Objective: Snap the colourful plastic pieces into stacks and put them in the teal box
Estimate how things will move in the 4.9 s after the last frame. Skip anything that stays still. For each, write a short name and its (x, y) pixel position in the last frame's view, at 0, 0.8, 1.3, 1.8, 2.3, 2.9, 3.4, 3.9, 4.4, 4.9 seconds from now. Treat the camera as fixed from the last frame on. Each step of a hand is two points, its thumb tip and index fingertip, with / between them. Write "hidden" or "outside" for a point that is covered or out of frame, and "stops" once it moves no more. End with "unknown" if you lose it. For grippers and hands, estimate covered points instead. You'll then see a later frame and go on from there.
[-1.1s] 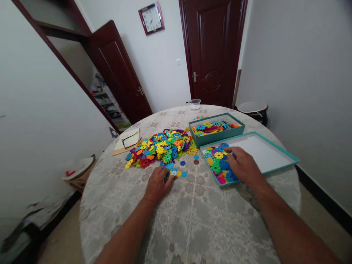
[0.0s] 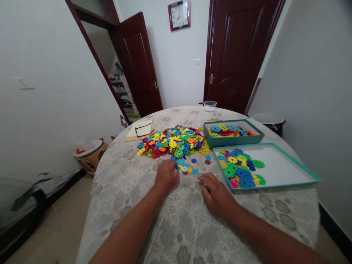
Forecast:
small stack of blue, yellow and white discs: (189, 170) (185, 169) (184, 169) (184, 169) (183, 170) (182, 170) (181, 170) (180, 168) (185, 168) (185, 169)
left hand: (175, 169)/(178, 168) (175, 173)/(178, 167) (175, 174)/(179, 166) (174, 175)/(179, 168) (176, 174)/(180, 166) (176, 173)/(177, 169) (177, 175)/(177, 171) (178, 169)/(178, 168) (182, 170)/(186, 168) (185, 170)/(185, 169)
right hand: (204, 187)/(197, 180) (197, 173)/(194, 172) (188, 173)/(187, 170) (187, 173)/(185, 167) (184, 173)/(183, 168) (184, 173)/(184, 171) (188, 175)/(186, 173) (184, 167)/(183, 166) (187, 159)/(180, 166) (184, 162)/(179, 167)

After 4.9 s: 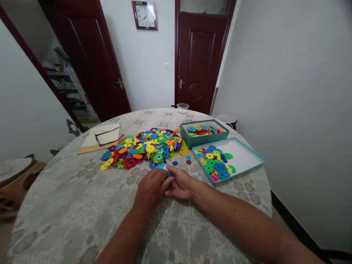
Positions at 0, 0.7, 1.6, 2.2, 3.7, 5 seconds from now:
small stack of blue, yellow and white discs: (168, 175) (205, 148) hidden hidden hidden hidden
stack of blue discs: hidden (163, 168) (165, 177) (170, 186) (168, 188) (171, 188)
left hand: (169, 177)/(168, 176) (154, 177)/(155, 168) (165, 185)/(166, 173) (162, 198)/(164, 184) (160, 193)/(162, 185) (167, 194)/(166, 188)
right hand: (166, 168)/(161, 176) (206, 149)/(202, 146) (170, 179)/(164, 172) (177, 178)/(177, 175) (180, 187)/(176, 183) (174, 184)/(171, 181)

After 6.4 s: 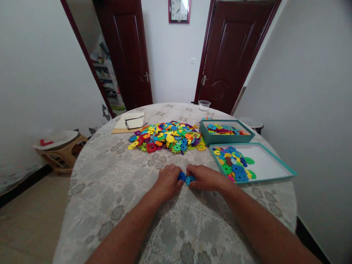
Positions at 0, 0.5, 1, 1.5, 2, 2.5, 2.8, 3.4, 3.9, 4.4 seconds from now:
stack of blue discs: (186, 178) (183, 169) (179, 177) (181, 173) (183, 169) (185, 166) (213, 144) (218, 152) stops
left hand: (181, 181)/(181, 177) (177, 173)/(177, 172) (177, 176)/(181, 175) (180, 177)/(180, 175) (184, 181)/(182, 178) (174, 175)/(185, 161) (172, 172)/(180, 158) (162, 162)/(162, 150) (138, 134)/(138, 131) (146, 134)/(146, 133)
right hand: (193, 185)/(190, 179) (190, 171)/(185, 166) (183, 178)/(178, 173) (179, 181)/(177, 177) (180, 184)/(177, 177) (188, 166)/(184, 161) (218, 147)/(213, 140) (182, 171)/(175, 166) (181, 176)/(174, 174) (182, 173)/(175, 173)

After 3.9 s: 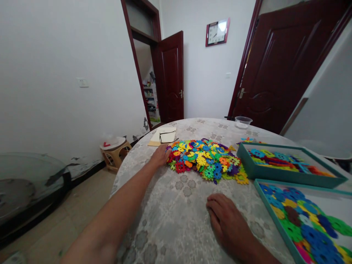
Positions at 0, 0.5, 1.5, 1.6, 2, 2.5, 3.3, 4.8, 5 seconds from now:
stack of red gears and green frames: hidden hidden (206, 191) (209, 193) (215, 212) (214, 209) (211, 211) (225, 215) (224, 215)
left hand: (170, 150)/(170, 146) (177, 150)/(178, 148) (195, 184)/(191, 175) (197, 188)/(193, 177) (205, 208)/(199, 188) (208, 218)/(207, 200) (201, 210)/(203, 204) (209, 212)/(210, 196) (211, 214)/(211, 200)
right hand: (214, 212)/(206, 208) (216, 210)/(207, 206) (212, 205)/(212, 194) (217, 202)/(215, 193) (228, 194)/(223, 191) (234, 192)/(229, 189) (216, 211)/(216, 208) (230, 218)/(225, 214) (229, 219)/(225, 217)

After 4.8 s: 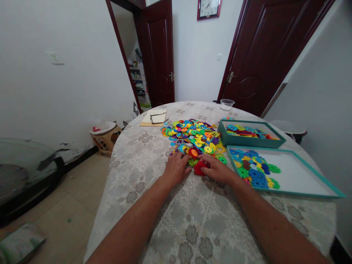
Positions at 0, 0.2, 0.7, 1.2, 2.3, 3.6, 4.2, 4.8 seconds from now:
stack of red gears and green frames: (200, 168) (199, 168) (198, 172) (194, 170) (197, 174) (195, 178) stops
left hand: (189, 169)/(190, 159) (190, 170)/(191, 161) (189, 167)/(192, 165) (188, 162)/(188, 161) (184, 159)/(182, 161) (181, 155)/(179, 162) (184, 157)/(180, 163) (187, 159)/(182, 164)
right hand: (203, 170)/(200, 168) (202, 170)/(200, 169) (202, 174)/(203, 170) (203, 170)/(197, 163) (204, 170)/(204, 171) (198, 182)/(193, 172) (199, 183)/(195, 177) (198, 187)/(196, 179)

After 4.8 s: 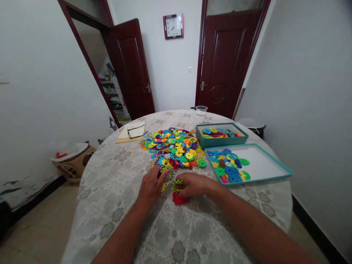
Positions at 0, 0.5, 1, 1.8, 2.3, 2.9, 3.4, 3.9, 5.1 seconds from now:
stack of red gears and green frames: (178, 191) (187, 177) (182, 182) (180, 180) (176, 179) (178, 178) (175, 178) (174, 178) (171, 178)
lime green square frame piece: hidden hidden hidden (180, 215) (180, 215) (180, 215) (180, 215) (180, 215) (176, 198)
left hand: (166, 171)/(163, 177) (175, 176)/(171, 182) (179, 183)/(176, 186) (180, 188)/(177, 184) (176, 183)/(174, 183) (176, 184)/(174, 182) (175, 183)/(176, 176) (173, 184)/(174, 172) (172, 182)/(172, 172)
right hand: (181, 198)/(179, 190) (190, 182)/(185, 177) (187, 185)/(185, 182) (186, 184)/(183, 182) (187, 185)/(184, 182) (185, 177)/(182, 177) (183, 178)/(172, 171) (181, 181)/(169, 170) (184, 205)/(175, 191)

